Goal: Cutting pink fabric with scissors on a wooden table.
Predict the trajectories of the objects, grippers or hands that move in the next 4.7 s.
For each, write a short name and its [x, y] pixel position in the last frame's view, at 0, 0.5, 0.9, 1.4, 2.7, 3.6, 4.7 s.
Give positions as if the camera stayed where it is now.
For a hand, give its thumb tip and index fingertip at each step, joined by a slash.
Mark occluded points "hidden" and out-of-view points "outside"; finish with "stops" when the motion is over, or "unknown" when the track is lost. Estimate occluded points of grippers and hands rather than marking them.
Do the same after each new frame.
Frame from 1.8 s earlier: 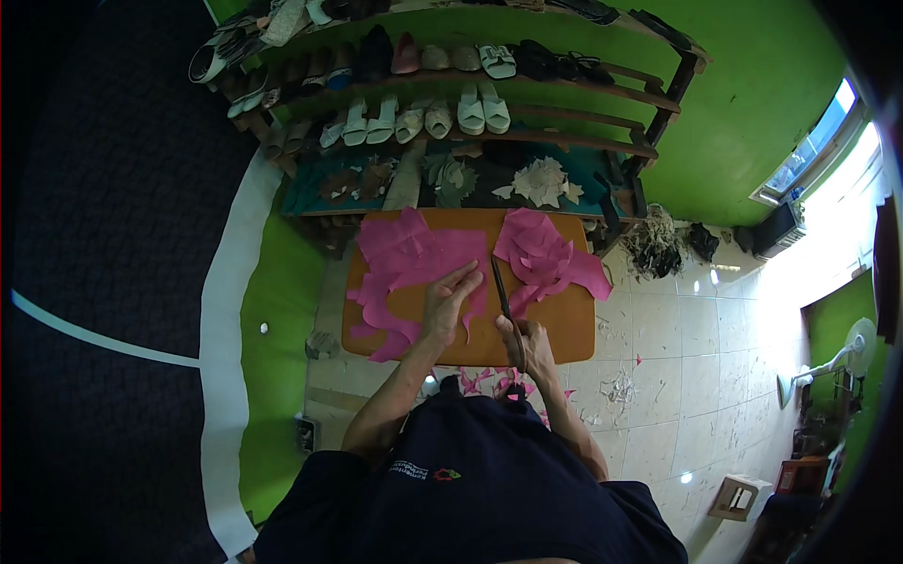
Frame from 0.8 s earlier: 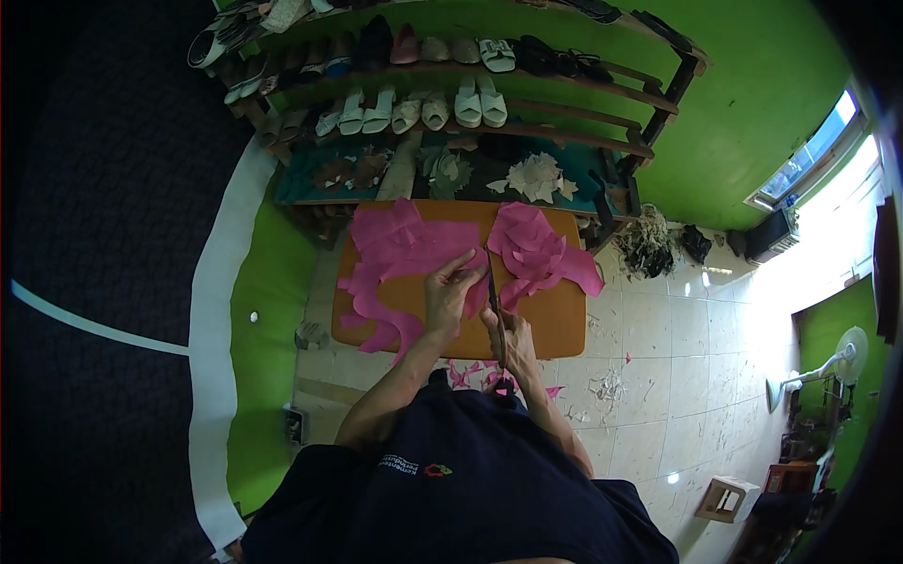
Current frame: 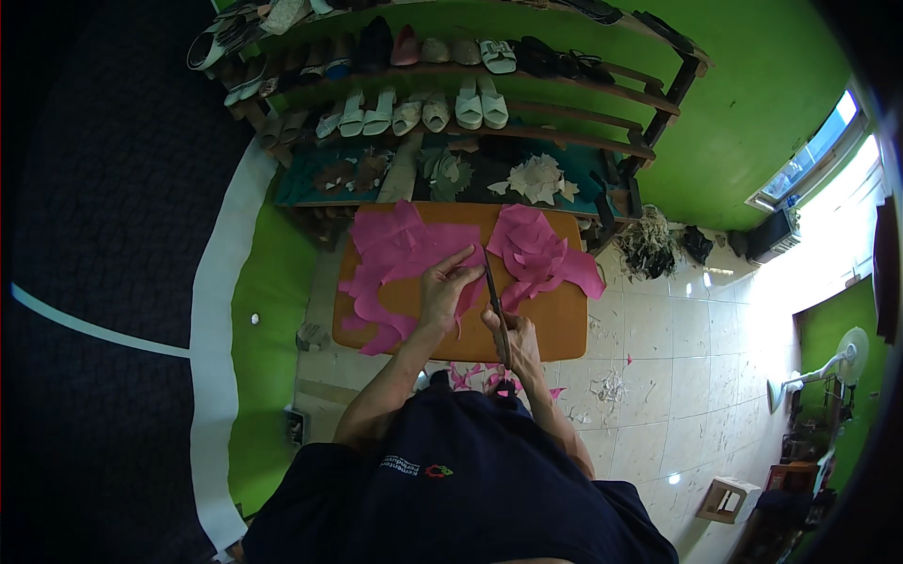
large dark scissors: [498, 310] [496, 310] [497, 308] [498, 311] [498, 313] [503, 316] [515, 353]
curved pink fabric piece: [473, 281] [470, 277] [468, 277] [462, 275] [464, 280] [464, 286] [474, 332]
left hand: [479, 272]/[473, 249] [477, 270]/[469, 249] [479, 274]/[471, 249] [476, 265]/[466, 241] [476, 270]/[467, 247] [479, 283]/[472, 255] [480, 337]/[488, 302]
right hand: [485, 312]/[498, 339] [481, 316]/[493, 336] [483, 312]/[497, 338] [485, 315]/[501, 344] [485, 317]/[494, 342] [491, 318]/[499, 345] [506, 356]/[508, 376]

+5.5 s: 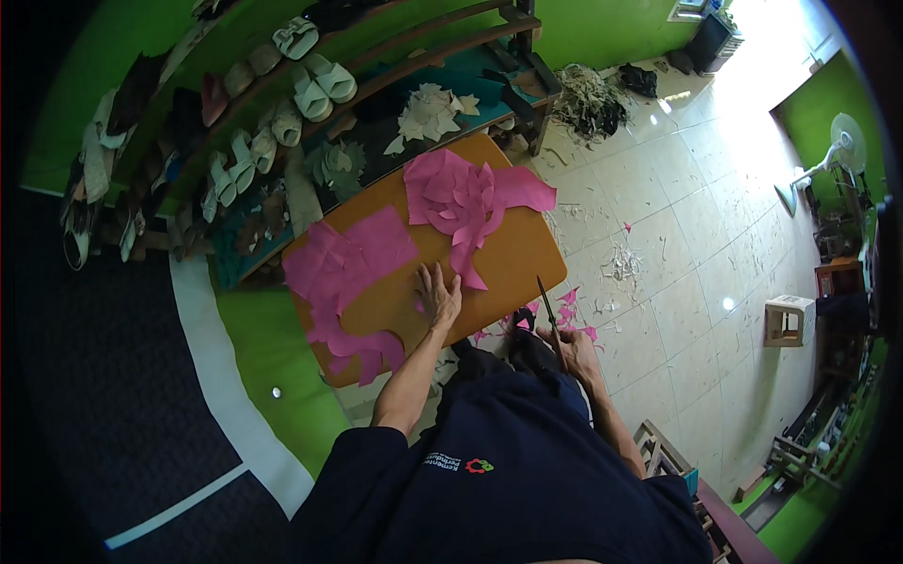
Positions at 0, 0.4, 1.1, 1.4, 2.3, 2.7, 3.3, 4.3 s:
large dark scissors: [552, 319] [539, 315] [553, 317] [565, 317] [566, 308] [525, 270] [447, 311] [420, 301]
pointed pink fabric piece: [464, 264] [464, 264] [464, 264] [464, 265] [506, 302] [477, 307] [362, 282] [348, 271]
left hand: [457, 280]/[434, 263] [486, 337]/[481, 321] [499, 350]/[500, 330] [475, 276]/[452, 258] [499, 316]/[498, 301] [487, 331]/[455, 282] [367, 280]/[352, 257] [369, 267]/[339, 243]
right hand: [542, 331]/[556, 353] [533, 327]/[550, 345] [544, 331]/[560, 348] [556, 330]/[566, 348] [548, 322]/[556, 333] [502, 299]/[516, 289] [438, 330]/[452, 324] [409, 325]/[444, 327]

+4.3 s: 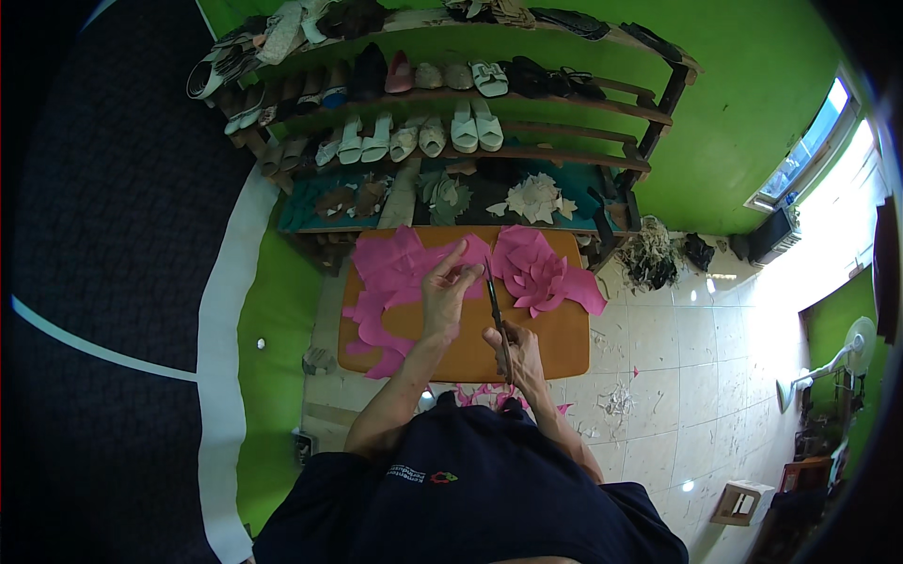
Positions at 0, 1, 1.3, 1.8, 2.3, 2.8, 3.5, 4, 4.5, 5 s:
pointed pink fabric piece: [474, 261] [476, 266] [473, 268] [478, 277] [474, 281] stops
left hand: [480, 271]/[465, 242] [490, 284]/[479, 252] [485, 289]/[474, 252] [489, 289]/[478, 259] [486, 290]/[476, 260] [490, 290]/[480, 262] [480, 277]/[470, 256] [486, 291]/[479, 265] [479, 290]/[474, 265] [485, 297]/[480, 274]

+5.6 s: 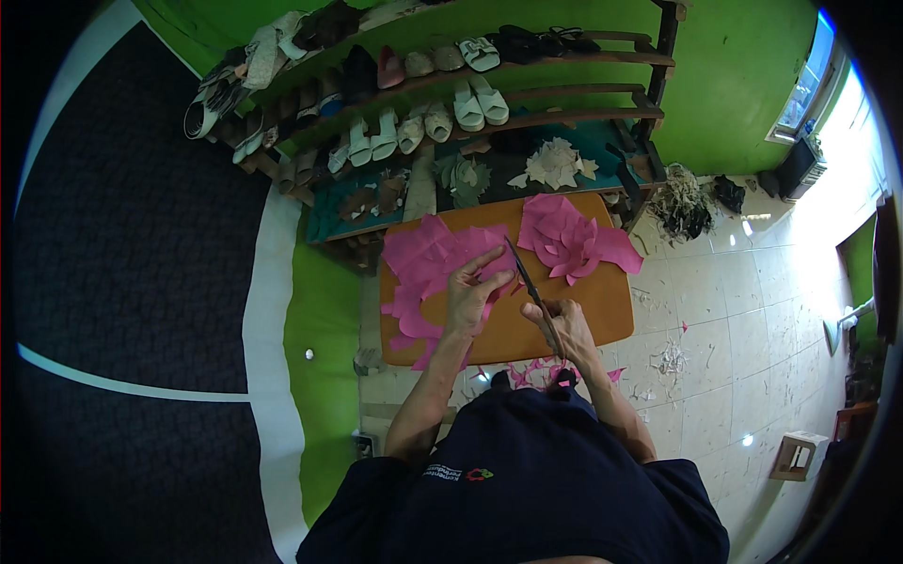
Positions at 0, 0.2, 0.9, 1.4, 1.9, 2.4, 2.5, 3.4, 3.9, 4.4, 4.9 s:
large dark scissors: [536, 295] [537, 300] [532, 296] [533, 299] [535, 295] [538, 324] [535, 336] [530, 308] [528, 296] stops
pointed pink fabric piece: [498, 265] [497, 268] [498, 271] [500, 275] [508, 287] [504, 315] [494, 334] [474, 241] [476, 237] [478, 230] [476, 227]
left hand: [509, 276]/[503, 250] [504, 272]/[497, 248] [510, 277]/[499, 247] [507, 274]/[497, 248] [517, 286]/[509, 256] [512, 317]/[507, 287] [504, 326]/[501, 298] [495, 265]/[486, 242] [499, 258]/[488, 235] [498, 259]/[485, 232] [492, 260]/[481, 228]
right hand: [523, 307]/[552, 331] [524, 312]/[553, 337] [517, 308]/[545, 332] [519, 310]/[545, 332] [522, 307]/[550, 330] [525, 336]/[551, 356] [526, 348]/[546, 363] [515, 325]/[533, 335] [512, 307]/[531, 318] [517, 305]/[537, 328] [515, 309]/[540, 334]

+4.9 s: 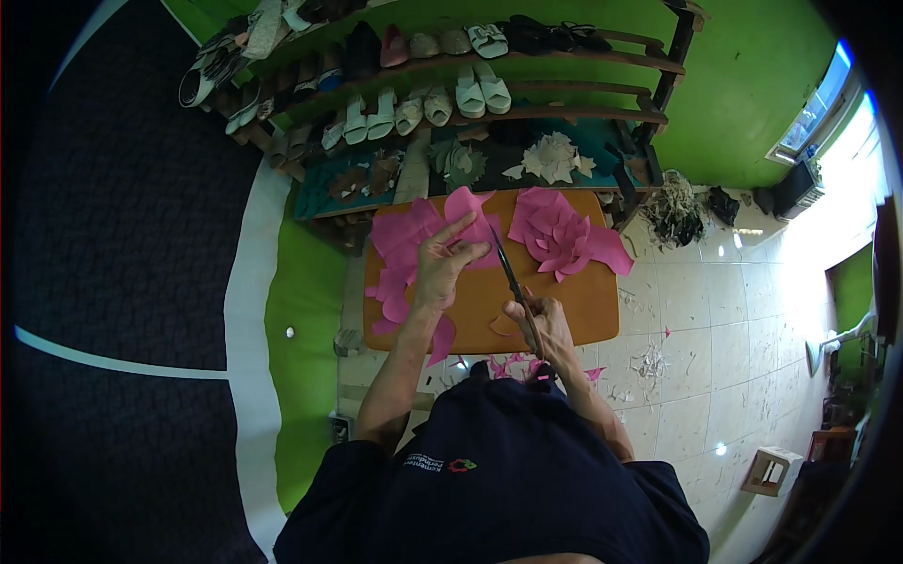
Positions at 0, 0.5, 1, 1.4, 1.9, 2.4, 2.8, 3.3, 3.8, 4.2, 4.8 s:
pointed pink fabric piece: [470, 216] [481, 217] [483, 219] [483, 222] [494, 248] [494, 253] [495, 256] [498, 264] [498, 260] [501, 255] [493, 245]
left hand: [483, 251]/[475, 218] [494, 259]/[484, 220] [490, 264]/[487, 222] [487, 267]/[487, 226] [485, 272]/[497, 239] [484, 274]/[497, 239] [483, 272]/[495, 244] [485, 280]/[502, 249] [483, 273]/[498, 248] [487, 271]/[497, 241] [490, 267]/[491, 234]
right hand: [503, 303]/[526, 329] [503, 305]/[524, 329] [507, 305]/[533, 328] [510, 312]/[544, 332] [513, 312]/[527, 336] [514, 314]/[535, 333] [517, 314]/[533, 337] [516, 313]/[527, 338] [518, 313]/[533, 336] [520, 308]/[534, 333] [516, 305]/[532, 328]

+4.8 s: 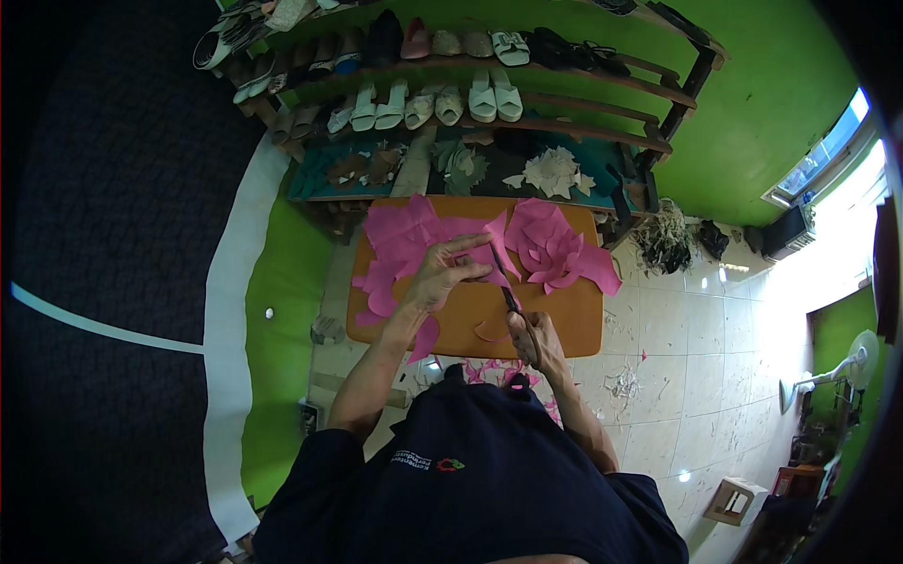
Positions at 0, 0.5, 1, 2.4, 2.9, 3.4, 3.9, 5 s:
pointed pink fabric piece: [491, 251] [494, 260] [496, 266] [496, 262] [491, 261] [492, 262] [496, 267] [495, 287]

